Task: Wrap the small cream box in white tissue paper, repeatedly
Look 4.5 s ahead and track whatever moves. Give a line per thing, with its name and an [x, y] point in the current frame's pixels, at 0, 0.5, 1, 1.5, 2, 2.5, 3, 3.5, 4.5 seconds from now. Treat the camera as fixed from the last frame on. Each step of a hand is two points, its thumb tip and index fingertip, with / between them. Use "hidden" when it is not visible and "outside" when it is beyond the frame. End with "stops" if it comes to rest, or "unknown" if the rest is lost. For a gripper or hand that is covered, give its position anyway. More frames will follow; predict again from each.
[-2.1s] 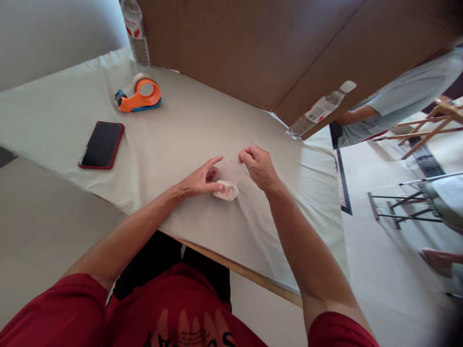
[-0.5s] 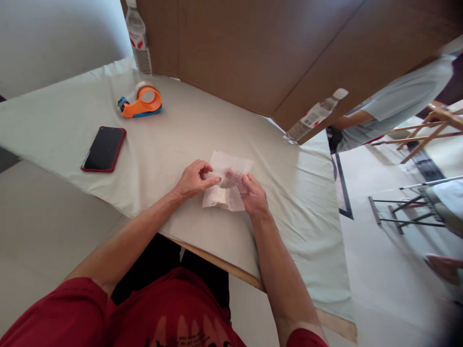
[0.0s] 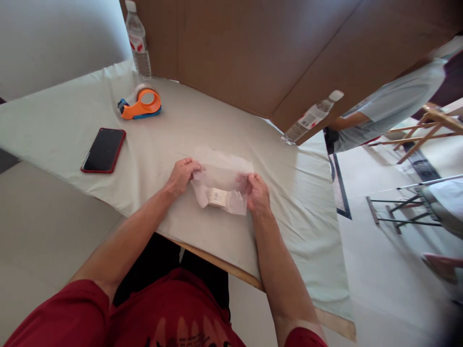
small cream box: [218, 198] [219, 195] [214, 186] [214, 186] [232, 186] [282, 207] stops
white tissue paper sheet: [222, 182] [220, 179] [220, 173] [213, 188] [221, 181] [221, 192] stops
left hand: [202, 168]/[200, 169] [198, 174]/[200, 161] [198, 161]/[198, 155] [198, 196]/[199, 194] [217, 210]/[218, 171] [215, 212]/[217, 180] [216, 206]/[218, 184] [212, 191]/[208, 169] [219, 211]/[220, 190]
right hand: [248, 170]/[246, 177] [244, 179]/[247, 174] [234, 180]/[237, 171] [225, 205]/[224, 210] [230, 194]/[232, 181] [265, 205]/[260, 193] [224, 178]/[223, 168] [222, 179]/[223, 168] [226, 177]/[224, 169]

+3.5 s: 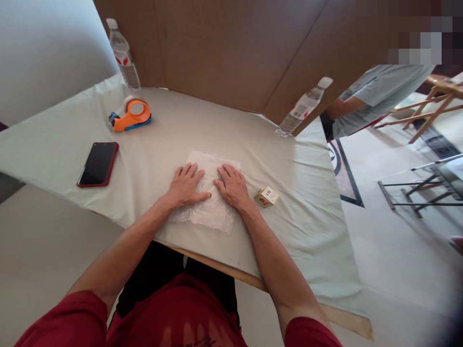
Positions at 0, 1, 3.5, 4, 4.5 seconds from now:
small cream box: [267, 197] [267, 197] [207, 191] stops
left hand: [208, 194]/[202, 172] [216, 213]/[216, 192] unknown
right hand: [216, 180]/[217, 169] [221, 179]/[219, 170] [214, 192]/[212, 181] [215, 189]/[213, 181] [212, 198]/[213, 177]

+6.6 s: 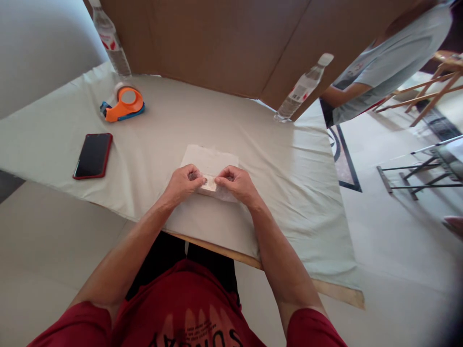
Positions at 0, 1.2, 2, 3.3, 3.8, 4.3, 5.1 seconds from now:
small cream box: [208, 185] [207, 185] [189, 186] [212, 190] stops
left hand: [206, 179]/[199, 180] [204, 179]/[203, 177] [185, 180]/[177, 182] [200, 184]/[208, 183] [206, 186]/[209, 182] [205, 185]/[207, 184] [205, 187]/[215, 175]
right hand: [215, 178]/[220, 179] [214, 181]/[212, 172] [199, 188]/[200, 186] [222, 182]/[220, 168] [221, 184]/[232, 170] [221, 182]/[232, 165] [215, 181]/[226, 160]

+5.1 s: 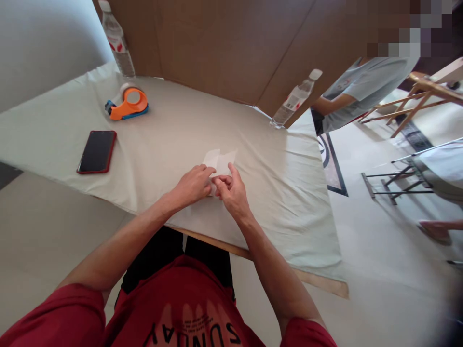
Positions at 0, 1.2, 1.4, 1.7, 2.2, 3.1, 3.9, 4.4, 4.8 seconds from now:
small cream box: [213, 189] [210, 185] [210, 185] [210, 185] [208, 186] [210, 181] [210, 182] [211, 177] [210, 177]
white tissue paper sheet: [218, 171] [210, 173] [211, 173] [212, 174] [212, 176] stops
left hand: [205, 185]/[214, 174] [209, 183]/[218, 179] [210, 183]/[216, 183] [209, 184]/[216, 182] [207, 181]/[204, 166] [203, 183]/[207, 174] [209, 174]/[204, 159] [208, 173]/[205, 157] [208, 171]/[208, 158]
right hand: [215, 180]/[226, 161] [216, 175]/[209, 176] [224, 166]/[223, 165] [210, 161]/[215, 161] [213, 174]/[212, 174] [214, 181]/[210, 175] [212, 174]/[212, 179] [211, 165]/[210, 169] [211, 170]/[206, 174]

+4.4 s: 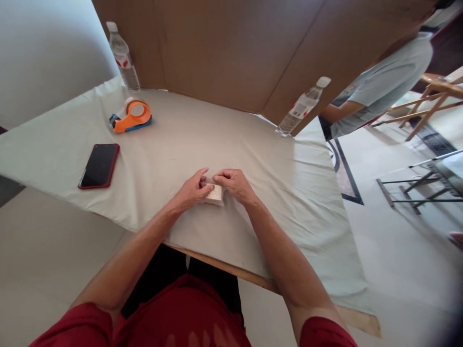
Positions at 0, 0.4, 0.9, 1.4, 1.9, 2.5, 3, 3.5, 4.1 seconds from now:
left hand: [212, 187]/[209, 169] [212, 185]/[212, 171] [210, 186]/[210, 173] [208, 184]/[210, 175] [194, 174]/[195, 176] [208, 189]/[215, 185] [198, 181]/[204, 174] [199, 185]/[205, 172] [204, 188]/[207, 173]
right hand: [215, 178]/[213, 182] [214, 184]/[210, 188] [215, 186]/[209, 188] [224, 191]/[224, 181] [209, 204]/[217, 173] [210, 200]/[217, 177] [209, 204]/[219, 176] [220, 195]/[223, 179] [214, 202]/[221, 179]

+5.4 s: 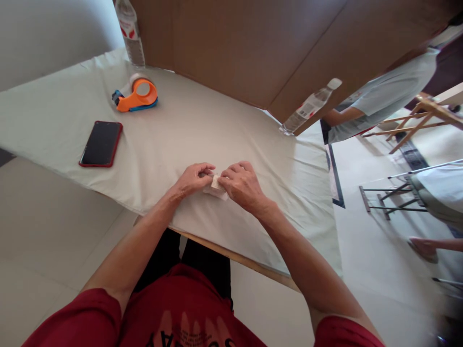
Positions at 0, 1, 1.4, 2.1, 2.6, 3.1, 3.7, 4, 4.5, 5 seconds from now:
small cream box: [216, 184] [217, 185] [217, 185] [221, 187] [216, 203] [214, 201] [218, 192] [217, 192] [220, 190] [220, 182]
white tissue paper sheet: [216, 186] [217, 187] [217, 187] [222, 183] [224, 187] [219, 185] [224, 178] [222, 179] [221, 174] [222, 168]
left hand: [208, 178]/[214, 169] [210, 179]/[216, 169] [211, 180]/[216, 169] [211, 183]/[218, 165] [216, 180]/[221, 168] [214, 174]/[213, 176] [215, 168]/[205, 172] [213, 175]/[208, 175] [198, 169]/[197, 165] [199, 160]/[198, 152]
right hand: [221, 178]/[219, 189] [220, 173]/[221, 181] [223, 180]/[222, 185] [230, 162]/[231, 166] [237, 148]/[237, 153] [214, 179]/[226, 175] [238, 168]/[230, 169] [237, 168]/[230, 170] [240, 176]/[242, 177] [254, 169]/[255, 161]

